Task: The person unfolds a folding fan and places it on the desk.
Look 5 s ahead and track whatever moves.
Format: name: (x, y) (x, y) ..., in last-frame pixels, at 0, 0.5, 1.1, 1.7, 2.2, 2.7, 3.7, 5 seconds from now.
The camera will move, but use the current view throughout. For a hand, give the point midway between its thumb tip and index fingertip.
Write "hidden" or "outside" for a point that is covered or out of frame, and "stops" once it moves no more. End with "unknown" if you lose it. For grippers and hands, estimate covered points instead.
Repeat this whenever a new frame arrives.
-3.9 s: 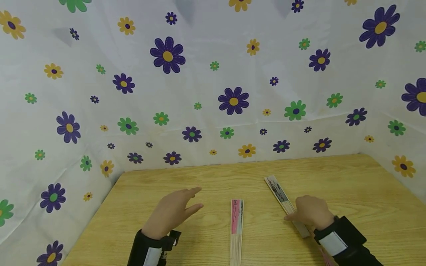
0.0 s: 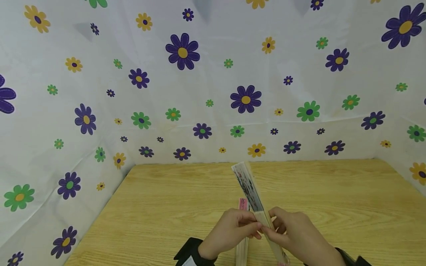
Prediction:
white floral folding fan with pink tassel: (258, 209) (258, 209) (258, 208) (258, 207) (257, 203) (257, 203) (257, 201) (258, 194)
right hand: (254, 222) (254, 221) (255, 222) (256, 219) (259, 214) (258, 214) (262, 211) (265, 206)

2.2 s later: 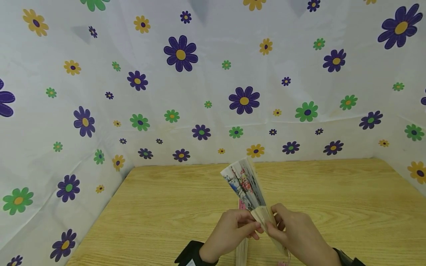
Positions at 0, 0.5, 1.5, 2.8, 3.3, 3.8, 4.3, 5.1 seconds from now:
white floral folding fan with pink tassel: (256, 204) (257, 204) (256, 201) (257, 194) (258, 192) (258, 189) (260, 186) (259, 180)
left hand: (251, 220) (252, 220) (251, 219) (249, 216) (248, 214) (247, 211) (246, 209) (238, 203)
right hand: (258, 215) (257, 214) (261, 212) (264, 207) (266, 207) (268, 205) (270, 202) (268, 200)

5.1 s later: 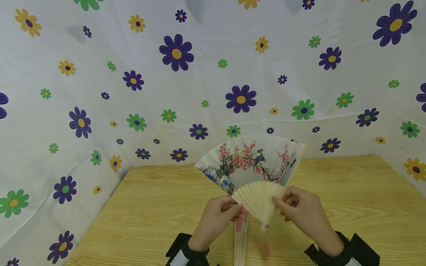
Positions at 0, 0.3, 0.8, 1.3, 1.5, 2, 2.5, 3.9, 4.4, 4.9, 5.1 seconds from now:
white floral folding fan with pink tassel: (256, 179) (257, 176) (256, 171) (256, 168) (254, 167) (252, 162) (251, 159) (277, 165) (323, 177) (325, 188) (324, 188)
left hand: (236, 202) (234, 199) (230, 196) (228, 193) (227, 192) (223, 187) (221, 184) (246, 188) (291, 188) (291, 195) (272, 185)
right hand: (265, 198) (265, 197) (267, 195) (268, 192) (268, 192) (269, 188) (269, 186) (290, 189) (331, 187) (343, 198) (343, 194)

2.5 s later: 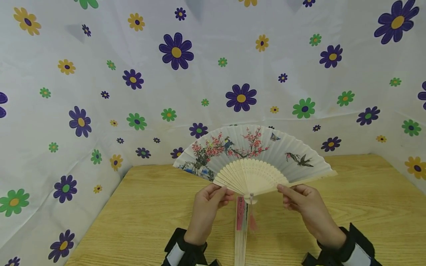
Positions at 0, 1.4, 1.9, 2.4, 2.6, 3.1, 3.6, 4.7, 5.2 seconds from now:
white floral folding fan with pink tassel: (251, 158) (277, 164) (323, 176) (326, 187) stops
pink and white folding fan: (241, 232) (241, 232) (241, 232) (241, 232) (241, 232) (241, 232) (233, 230) (248, 212) (265, 208)
left hand: (221, 183) (247, 187) (292, 187) (291, 194) (273, 184) (202, 167) (198, 168) (243, 200) (250, 196)
right hand: (270, 185) (290, 188) (331, 186) (344, 197) (343, 193) (249, 222) (227, 248) (242, 223) (268, 186)

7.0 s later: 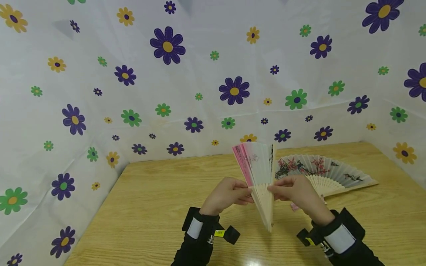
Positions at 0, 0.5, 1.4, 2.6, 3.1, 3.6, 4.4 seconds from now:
pink and white folding fan: (262, 185) (262, 179) (261, 167) (259, 157) (259, 153) (263, 149) (263, 143)
left hand: (244, 187) (242, 184) (237, 176) (227, 168) stops
right hand: (260, 184) (262, 179) (268, 172) (276, 165) (278, 164) (282, 163) (286, 159)

